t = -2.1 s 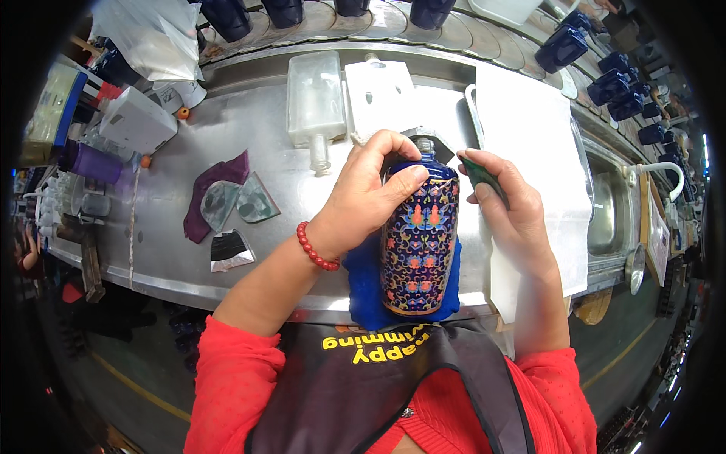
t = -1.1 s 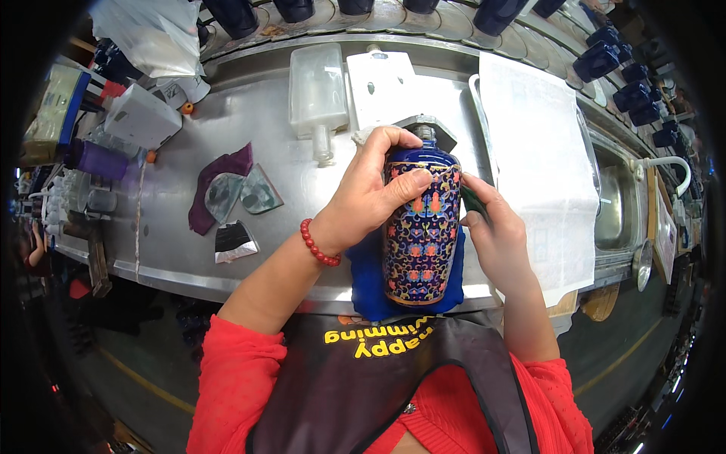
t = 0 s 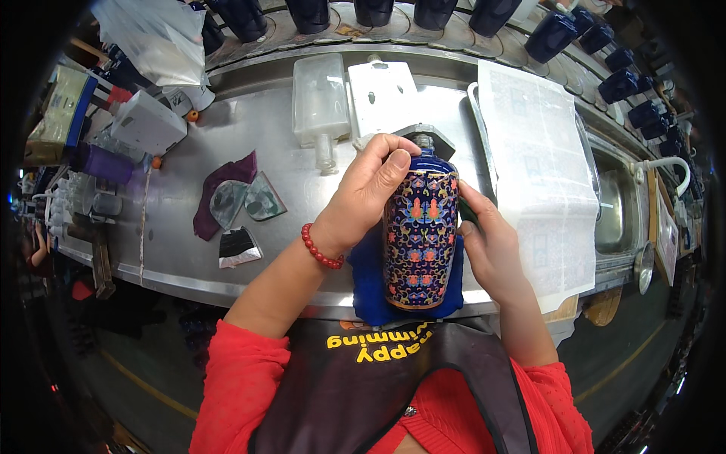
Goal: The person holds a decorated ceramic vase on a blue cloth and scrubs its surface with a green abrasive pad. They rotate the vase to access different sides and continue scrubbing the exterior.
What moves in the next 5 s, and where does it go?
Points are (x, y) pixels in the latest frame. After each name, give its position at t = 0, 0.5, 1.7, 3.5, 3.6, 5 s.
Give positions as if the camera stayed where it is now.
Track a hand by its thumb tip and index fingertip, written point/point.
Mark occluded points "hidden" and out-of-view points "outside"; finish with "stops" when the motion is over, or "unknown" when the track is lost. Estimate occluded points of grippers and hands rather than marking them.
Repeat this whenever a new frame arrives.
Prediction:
green scraper pad: (467, 212) (466, 212) (474, 201) stops
left hand: (416, 166)/(414, 150) (419, 162)/(414, 151) (411, 170)/(417, 153) (401, 183)/(424, 169) (400, 182)/(425, 168) (413, 169)/(409, 156)

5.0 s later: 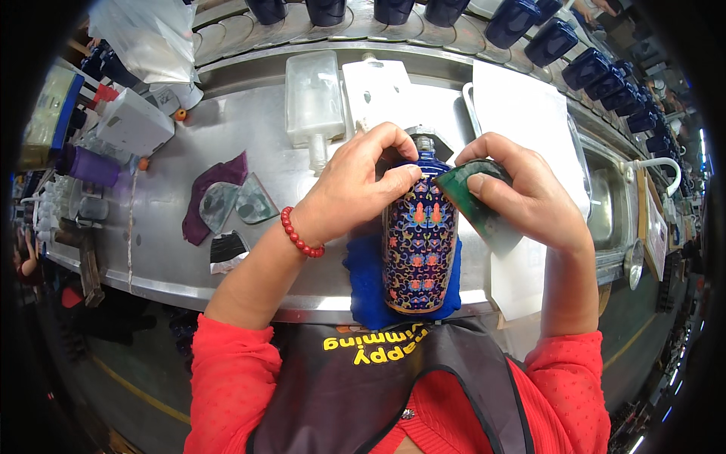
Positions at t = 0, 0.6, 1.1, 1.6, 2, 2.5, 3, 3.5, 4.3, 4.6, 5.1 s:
green scraper pad: (480, 203) (471, 209) (481, 210) (474, 211) (466, 220) (457, 227) (455, 230) (456, 227) (461, 225) (466, 225) (473, 226)
left hand: (414, 172)/(409, 158) (412, 193)/(426, 173) (419, 185)/(425, 172) (411, 194)/(414, 181) (407, 196)/(411, 181) (391, 183)/(392, 167) (394, 188)/(406, 169) (394, 198)/(410, 173) (419, 236)/(418, 172) (422, 237)/(418, 171) (423, 236)/(417, 166)
right hand: (476, 183)/(463, 169) (470, 189)/(460, 175) (480, 189)/(471, 174) (478, 192)/(462, 166) (471, 198)/(446, 181) (464, 195)/(445, 177) (465, 203)/(448, 182) (466, 210)/(448, 183) (472, 200)/(457, 176) (476, 201)/(462, 177) (486, 204)/(473, 181)

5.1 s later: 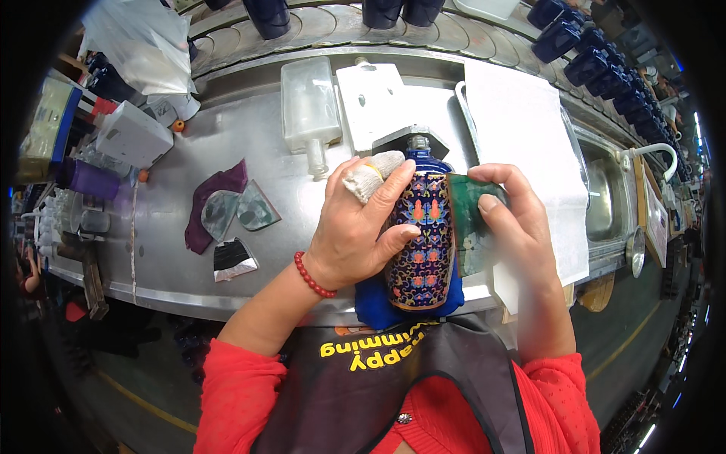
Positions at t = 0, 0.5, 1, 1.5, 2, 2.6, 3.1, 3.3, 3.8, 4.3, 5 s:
green scraper pad: (472, 221) (483, 223) (485, 223) (490, 220) (489, 217) (485, 203) (485, 178) (480, 165) (466, 175) (463, 174) (469, 176)
left hand: (422, 233)/(413, 165) (426, 254)/(409, 174) (431, 271)/(418, 180) (429, 268)/(419, 185) (413, 208)/(405, 170) (431, 167)/(408, 155) (433, 184)/(408, 156) (418, 175)/(406, 154) (401, 173)/(397, 155) stops
right hand: (483, 199)/(469, 177) (494, 204)/(481, 180) (498, 207)/(487, 183) (502, 204)/(492, 180) (493, 197)/(488, 173) (487, 187)/(480, 162) (483, 165)/(476, 140) (488, 175)/(471, 146) (467, 198)/(436, 170) stops

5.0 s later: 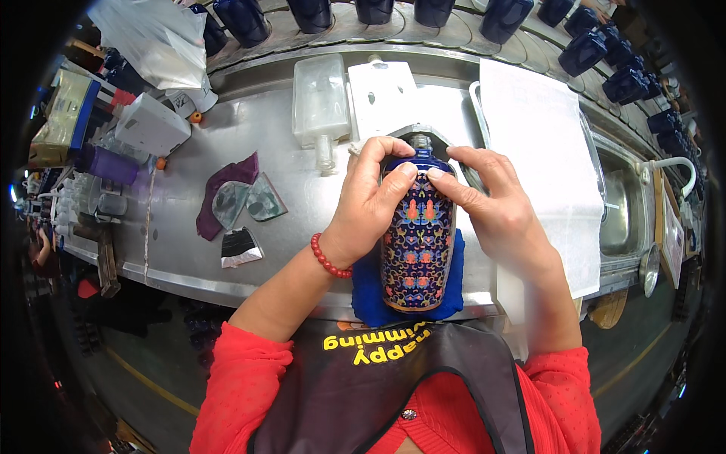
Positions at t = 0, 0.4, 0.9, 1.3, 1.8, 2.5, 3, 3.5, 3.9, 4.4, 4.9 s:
green scraper pad: (472, 178) (472, 178) (471, 186) (469, 193) (484, 178) (465, 217) hidden hidden hidden hidden (458, 242)
left hand: (404, 170)/(404, 152) (405, 170)/(405, 152) (412, 169)/(405, 158) (417, 209)/(421, 162) (430, 214)/(445, 168) (416, 254)/(406, 179) (425, 261)/(406, 173) (411, 281)/(396, 191) (430, 311)/(422, 240) (433, 305)/(416, 245) (425, 307)/(408, 246)
right hand: (466, 197)/(432, 173) (466, 202)/(434, 170) (474, 213)/(443, 175) (474, 180)/(476, 156) (473, 181)/(479, 165) (464, 203)/(465, 191) (473, 205)/(464, 172) (465, 223)/(436, 194) (469, 237)/(445, 208) (479, 235)/(458, 204) (461, 250)/(430, 232)

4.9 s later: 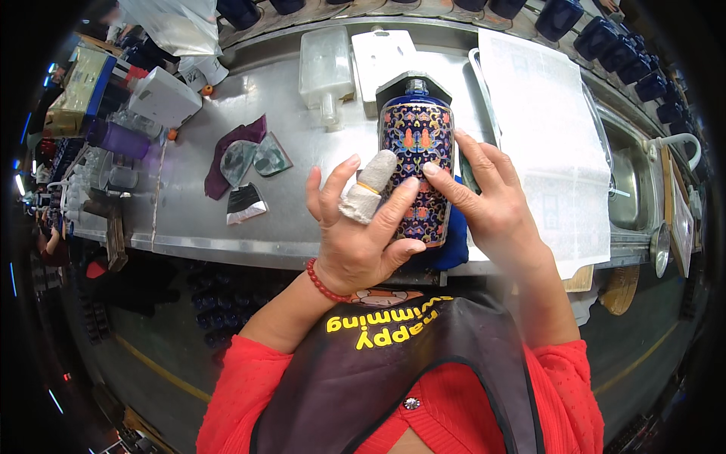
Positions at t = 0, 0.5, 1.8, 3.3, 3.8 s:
green scraper pad: (459, 184) (465, 200) (436, 212) (460, 233) (446, 229)
left hand: (426, 246)/(408, 185) (417, 252)/(393, 182) (416, 274)/(416, 241) (399, 262)/(416, 246) (400, 265)/(410, 246)
right hand: (463, 196)/(430, 170) (464, 223)/(429, 202) (459, 226)/(455, 213) (468, 247)/(466, 225) (459, 243)/(459, 232)

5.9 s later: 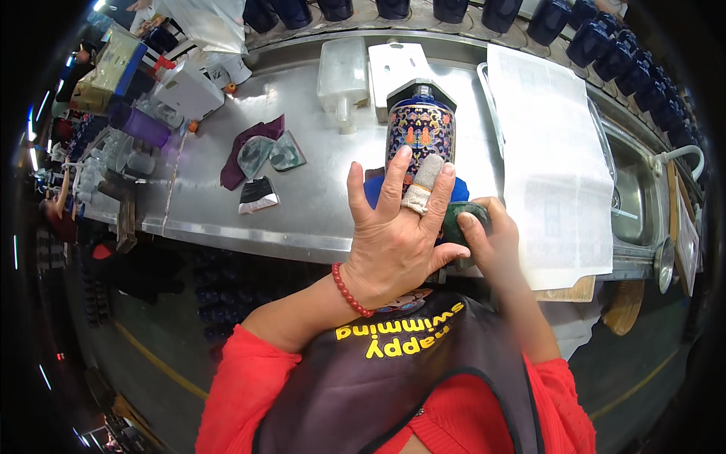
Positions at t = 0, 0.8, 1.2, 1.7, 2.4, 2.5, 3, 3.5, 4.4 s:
green scraper pad: (459, 224) (458, 231) (460, 232) (460, 235) (427, 243) (456, 195) (438, 220) (480, 196) (460, 232)
left hand: (466, 250)/(446, 170) (431, 230)/(404, 156) (433, 224)/(409, 154) (443, 229)/(429, 153) (406, 232)/(394, 162) (409, 239)/(396, 166) (429, 240)/(410, 161) (417, 239)/(404, 163) (414, 256)/(398, 174)
right hand: (460, 214)/(466, 210) (458, 216)/(463, 213) (460, 215)/(465, 212) (460, 219)/(464, 214) (443, 241)/(435, 225) (452, 215)/(449, 196) (444, 236)/(439, 222) (468, 205)/(468, 179) (454, 242)/(423, 221)

